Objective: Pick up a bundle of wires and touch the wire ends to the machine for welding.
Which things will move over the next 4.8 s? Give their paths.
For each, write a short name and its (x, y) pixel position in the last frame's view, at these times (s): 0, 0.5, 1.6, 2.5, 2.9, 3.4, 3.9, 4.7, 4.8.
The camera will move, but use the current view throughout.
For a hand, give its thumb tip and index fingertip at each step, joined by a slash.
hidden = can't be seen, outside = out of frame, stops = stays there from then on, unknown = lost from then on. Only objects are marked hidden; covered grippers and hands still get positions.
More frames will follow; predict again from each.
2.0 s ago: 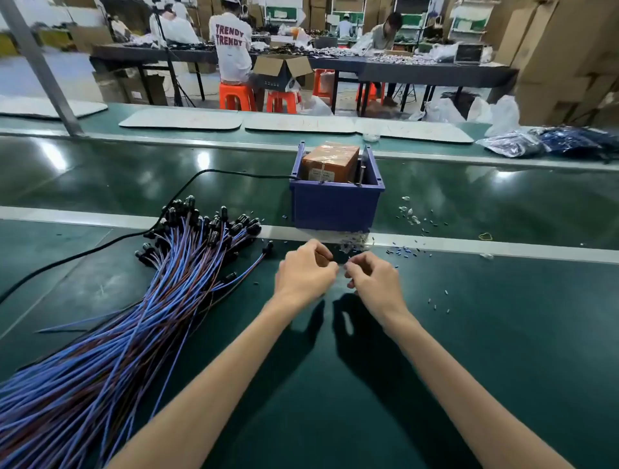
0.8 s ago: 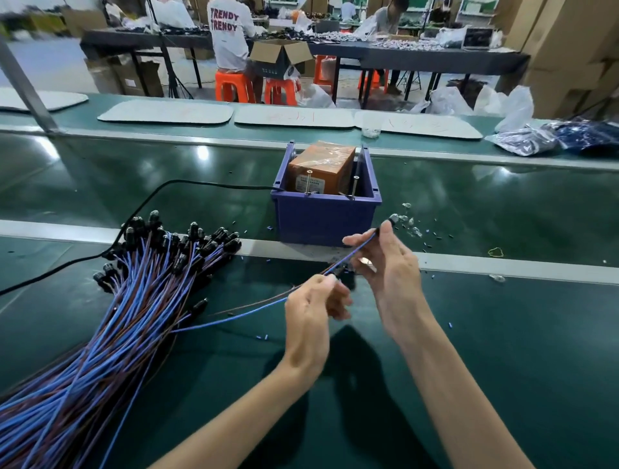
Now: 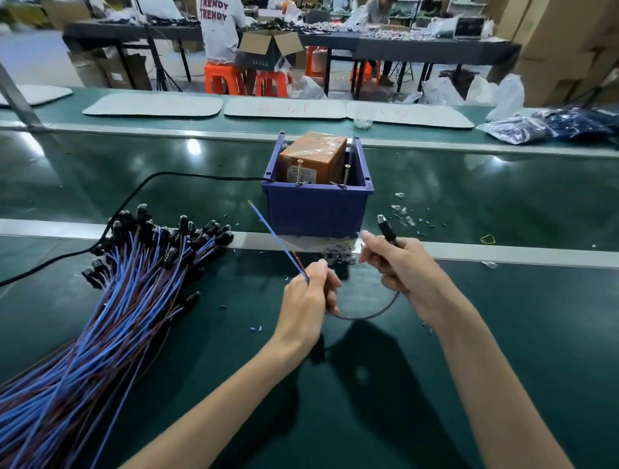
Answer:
small bulb socket with blue and brown wires: (366, 317) (346, 335) (355, 346) (329, 326) (323, 288) (320, 281) stops
left hand: (317, 258)/(337, 287) (319, 281)/(331, 309) (312, 283)/(315, 258) (287, 237)/(302, 245) (274, 214)/(281, 207) (284, 206)/(289, 207) (287, 204)/(292, 207) (282, 207)/(287, 205) (283, 207)/(288, 205)
right hand: (359, 232)/(361, 261) (324, 249)/(315, 282) (324, 288)/(331, 289) (364, 236)/(365, 239) (381, 217)/(380, 215) (363, 213)/(361, 213) (357, 211)/(358, 207) (353, 212)/(353, 209) (354, 212)/(352, 210)

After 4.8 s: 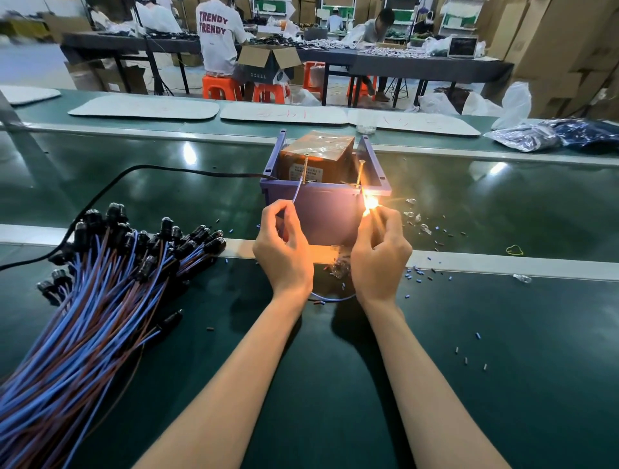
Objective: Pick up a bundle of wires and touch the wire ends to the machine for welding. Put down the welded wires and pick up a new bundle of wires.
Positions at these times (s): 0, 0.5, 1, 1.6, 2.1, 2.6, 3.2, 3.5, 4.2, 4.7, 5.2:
small bulb socket with blue and brown wires: (335, 300) (335, 299) (337, 299) (475, 303) (495, 321) stops
small bulb socket with blue and brown wires: hidden hidden hidden hidden hidden hidden hidden hidden hidden (183, 298) (237, 292)
left hand: (286, 208)/(292, 206) (287, 206)/(293, 205) (293, 209)/(301, 220) (392, 303)/(386, 306) (197, 253)/(208, 229) (237, 261)/(222, 220) (242, 287)/(261, 246) (206, 239)/(166, 217) (200, 254)/(229, 253) (217, 232)/(284, 212) (293, 185)/(334, 143)
right hand: (370, 214)/(367, 213) (370, 213)/(366, 213) (366, 211)/(361, 215) (405, 263)/(391, 237) (373, 254)/(372, 243) (319, 256)/(330, 264) (324, 251)/(333, 256) (331, 248)/(341, 255) (331, 244)/(340, 250) (320, 245)/(327, 249) (270, 240)/(278, 247)

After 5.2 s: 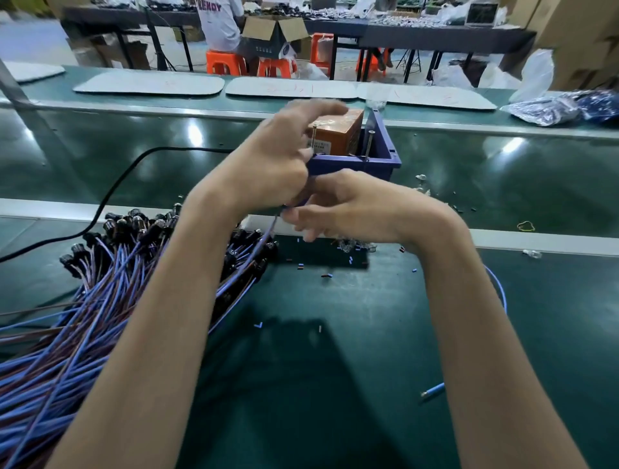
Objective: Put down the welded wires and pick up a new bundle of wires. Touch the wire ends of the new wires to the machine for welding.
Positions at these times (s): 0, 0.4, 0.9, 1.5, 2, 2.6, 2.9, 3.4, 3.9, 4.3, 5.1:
small bulb socket with blue and brown wires: (247, 263) (277, 229) (349, 191) (391, 289) (358, 315) (360, 303) (365, 296) (372, 281) (374, 271) stops
left hand: (301, 157)/(343, 113) (412, 94)/(433, 96) (288, 182)/(309, 166) (333, 198)/(359, 218) (333, 220)/(340, 234) (308, 209)/(323, 217) (297, 217)/(311, 207) (293, 217)/(295, 188) (288, 209)/(288, 178) (295, 208)/(291, 179) (298, 213)/(290, 179)
right hand: (278, 212)/(286, 219) (368, 126)/(378, 143) (426, 130)/(425, 150) (407, 169)/(390, 177) (331, 214)/(332, 215) (354, 189)/(348, 197) (365, 193)/(353, 193) (382, 173)/(384, 174) (401, 185)/(396, 172) (394, 186)/(385, 174) (390, 186)/(382, 174)

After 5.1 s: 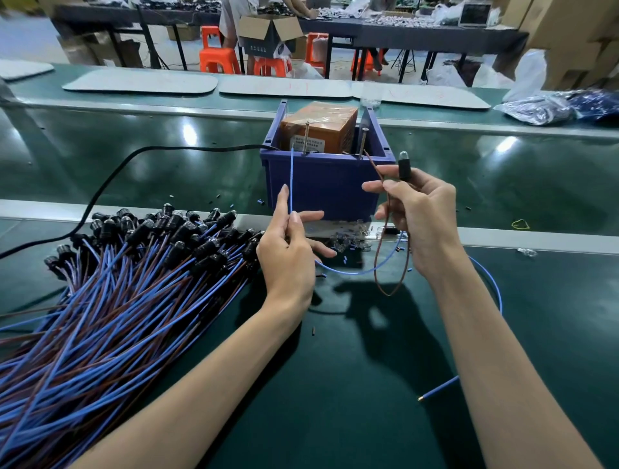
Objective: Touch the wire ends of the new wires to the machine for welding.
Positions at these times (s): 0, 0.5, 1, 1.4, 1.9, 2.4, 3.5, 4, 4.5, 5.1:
small bulb socket with blue and brown wires: (370, 271) (371, 270) (370, 270) (370, 272) (370, 270) (406, 324) (461, 273) (497, 311) stops
small bulb socket with blue and brown wires: hidden hidden hidden hidden hidden hidden hidden (216, 286) (254, 283) (283, 281)
left hand: (291, 212)/(283, 177) (290, 217)/(294, 186) (289, 218)/(295, 187) (290, 218)/(297, 187) (289, 217)/(297, 185) (328, 219)/(365, 255) (272, 248)/(266, 215) (367, 222)/(366, 193) (374, 226)/(397, 199) (384, 294)/(404, 281)
right hand: (384, 184)/(376, 172) (384, 183)/(376, 169) (390, 181)/(383, 171) (383, 181)/(373, 172) (380, 182)/(371, 179) (405, 194)/(392, 207) (381, 227)/(380, 218) (343, 249)/(327, 215) (376, 202)/(375, 189) (388, 194)/(392, 183)

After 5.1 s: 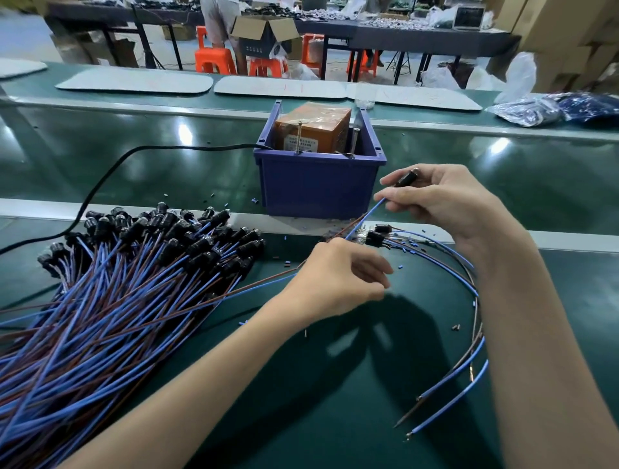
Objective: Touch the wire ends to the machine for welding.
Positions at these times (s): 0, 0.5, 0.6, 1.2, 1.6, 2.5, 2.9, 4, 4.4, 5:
small bulb socket with blue and brown wires: (276, 278) (284, 224) (293, 223) (359, 267) (388, 294) (387, 273) (366, 263) (369, 270) (370, 272) (375, 269)
left hand: (375, 290)/(394, 277) (371, 234)/(331, 205) (336, 203)/(323, 199) (303, 206)/(327, 215) (347, 212)/(377, 240) (306, 200)/(285, 158) (286, 198)/(281, 172) (290, 203)/(293, 174) (292, 202)/(297, 172) (295, 205)/(295, 172)
right hand: (379, 192)/(382, 182) (405, 195)/(406, 192) (410, 206)/(410, 200) (410, 164)/(400, 159) (371, 167)/(377, 178) (391, 162)/(394, 166) (378, 177)/(372, 167) (383, 180)/(365, 174) (380, 181)/(360, 177) (389, 176)/(374, 173)

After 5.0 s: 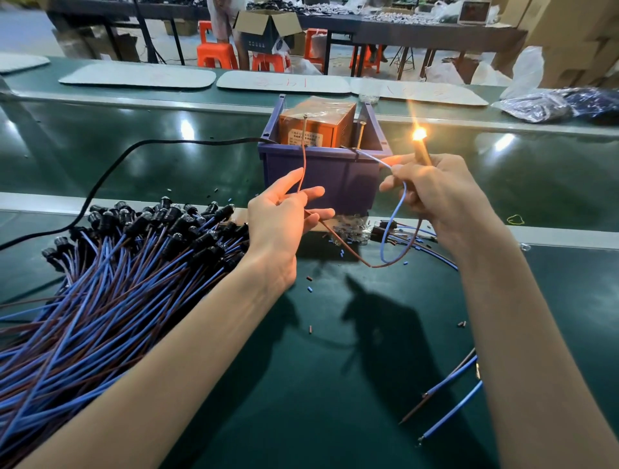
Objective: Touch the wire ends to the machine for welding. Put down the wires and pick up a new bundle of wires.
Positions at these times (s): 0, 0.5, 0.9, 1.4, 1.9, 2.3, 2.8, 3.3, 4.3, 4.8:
small bulb socket with blue and brown wires: (381, 264) (398, 296) (433, 311) (469, 330) (474, 340) stops
small bulb socket with blue and brown wires: hidden hidden hidden hidden (163, 311) (162, 315) (160, 316) (205, 275) (301, 265) (352, 324)
left hand: (299, 200)/(300, 166) (317, 196)/(339, 200) (401, 295)/(385, 286) (426, 354)/(365, 349) (219, 269)/(225, 251) (221, 259)/(229, 248) (204, 256)/(212, 246) (339, 214)/(336, 181) (255, 234)/(274, 226) (249, 242)/(293, 245)
right hand: (395, 170)/(379, 167) (407, 160)/(398, 191) (413, 194)/(394, 190) (395, 210)/(387, 191) (370, 219)/(371, 208) (349, 226)/(346, 220) (296, 234)/(292, 224) (281, 239)/(259, 236) (403, 205)/(386, 234) (392, 207)/(375, 237)

